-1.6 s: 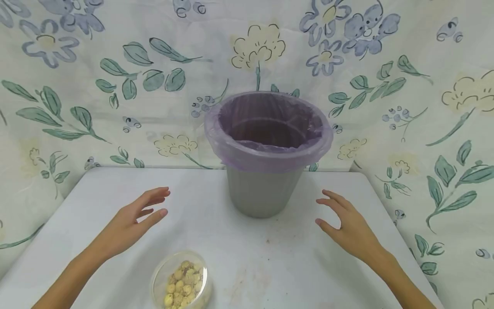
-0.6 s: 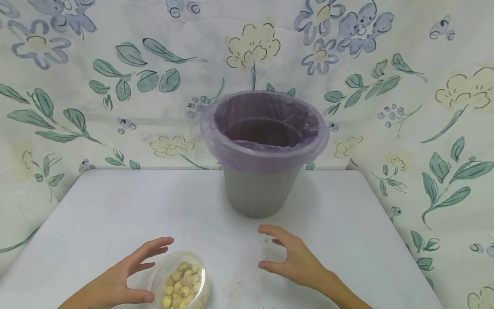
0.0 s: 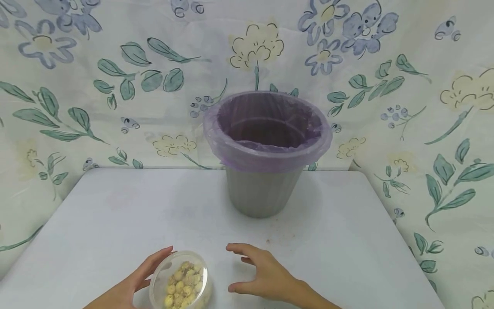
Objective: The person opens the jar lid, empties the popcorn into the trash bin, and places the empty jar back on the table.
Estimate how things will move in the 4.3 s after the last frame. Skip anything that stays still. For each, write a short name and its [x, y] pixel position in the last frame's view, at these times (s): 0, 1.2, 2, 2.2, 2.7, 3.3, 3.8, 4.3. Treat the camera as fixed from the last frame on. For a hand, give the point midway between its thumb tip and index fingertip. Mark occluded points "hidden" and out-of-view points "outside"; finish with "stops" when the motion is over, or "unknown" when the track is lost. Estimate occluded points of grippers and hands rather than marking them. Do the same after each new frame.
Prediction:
clear plastic jar: [183, 284] [199, 272] [229, 241] [236, 234] [257, 224] [275, 221] [275, 238] [277, 240]
clear round jar lid: [179, 280] [197, 265] [228, 231] [236, 223] [257, 213] [277, 210] [279, 222] [280, 224]
yellow popcorn: [184, 286] [199, 271] [230, 242] [236, 235] [257, 225] [274, 222] [275, 243] [276, 244]
left hand: [158, 274] [181, 263] [211, 233] [217, 226] [238, 215] [256, 211] [263, 213] [268, 219]
right hand: [215, 265] [203, 263] [227, 237] [233, 230] [249, 218] [264, 214] [266, 227] [267, 227]

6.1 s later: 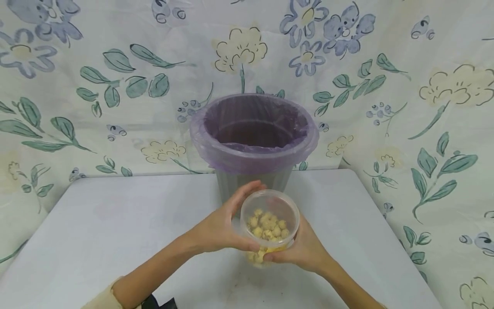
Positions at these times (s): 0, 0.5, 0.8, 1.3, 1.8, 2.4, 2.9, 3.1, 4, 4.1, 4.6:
clear plastic jar: [268, 228] [262, 242] [266, 229] [267, 236] [266, 235] [269, 225] [266, 231] [268, 225] [268, 228] [269, 225] [268, 229]
clear round jar lid: [270, 217] [265, 227] [268, 217] [270, 221] [268, 222] [272, 214] stops
yellow popcorn: [266, 231] [261, 245] [266, 231] [265, 239] [265, 238] [268, 227] [266, 233] [267, 227] [267, 230] [268, 227] [267, 233]
right hand: [256, 223] [251, 234] [254, 224] [254, 228] [254, 229] [257, 221] stops

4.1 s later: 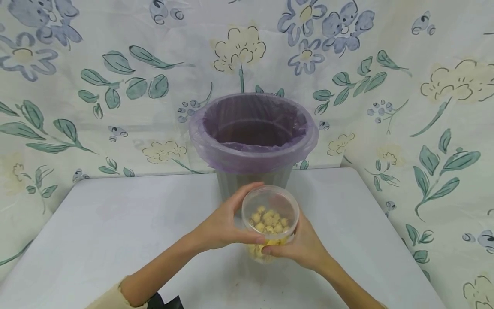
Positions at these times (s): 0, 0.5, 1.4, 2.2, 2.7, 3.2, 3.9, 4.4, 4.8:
clear plastic jar: [268, 224] [267, 228] [279, 223] [300, 220] [308, 217] [313, 215] [318, 209] [328, 198] [334, 192]
clear round jar lid: [270, 212] [269, 215] [251, 202] [221, 207] [204, 226] [191, 242] [186, 245] stops
yellow popcorn: [267, 227] [266, 232] [278, 228] [296, 224] [303, 222] [308, 220] [313, 215] [321, 205] [328, 198]
left hand: [252, 208] [251, 210] [235, 200] [205, 205] [190, 221] [178, 232] [173, 242] [172, 244] [170, 217]
right hand: [256, 219] [256, 222] [266, 216] [286, 214] [294, 211] [300, 210] [306, 204] [315, 194] [320, 187]

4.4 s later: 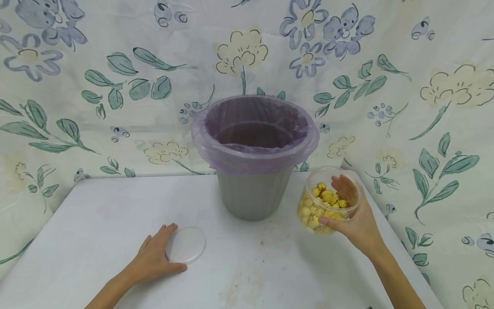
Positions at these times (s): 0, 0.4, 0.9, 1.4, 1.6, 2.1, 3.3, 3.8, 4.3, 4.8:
clear plastic jar: [328, 200] [334, 194] [343, 180] [350, 168] [352, 162] [354, 150] [339, 102] [330, 101] [326, 99] [323, 97]
yellow popcorn: [322, 207] [328, 200] [338, 189] [345, 175] [347, 168] [349, 157] [341, 106] [332, 105] [324, 105] [317, 106]
left hand: [172, 244] [171, 217] [176, 184] [179, 148] [184, 136] [204, 118] unknown
right hand: [315, 195] [321, 189] [329, 177] [335, 164] [336, 157] [338, 145] [321, 105] [314, 103] [312, 101] [305, 98]

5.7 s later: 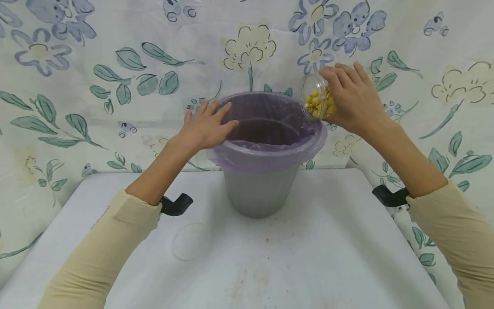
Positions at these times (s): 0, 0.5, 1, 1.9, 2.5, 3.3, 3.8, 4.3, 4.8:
clear plastic jar: [328, 94] [327, 94] [325, 93] [324, 92] [323, 91] [323, 89] [323, 85] [326, 81] [346, 85]
yellow popcorn: [320, 104] [319, 104] [318, 105] [318, 104] [317, 104] [312, 109] [303, 121] hidden hidden
right hand: [308, 98] [306, 96] [306, 97] [305, 96] [304, 97] [303, 93] [302, 97] [300, 93] [330, 89]

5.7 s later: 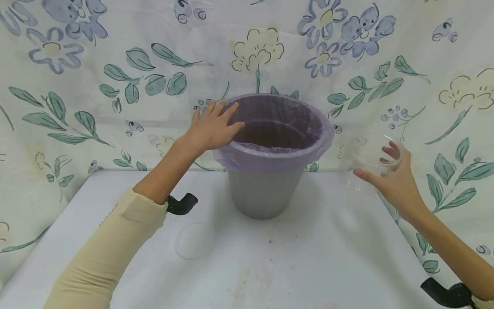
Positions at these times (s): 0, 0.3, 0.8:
clear plastic jar: [370, 163] [361, 189] hidden
right hand: [359, 154] [351, 183] unknown

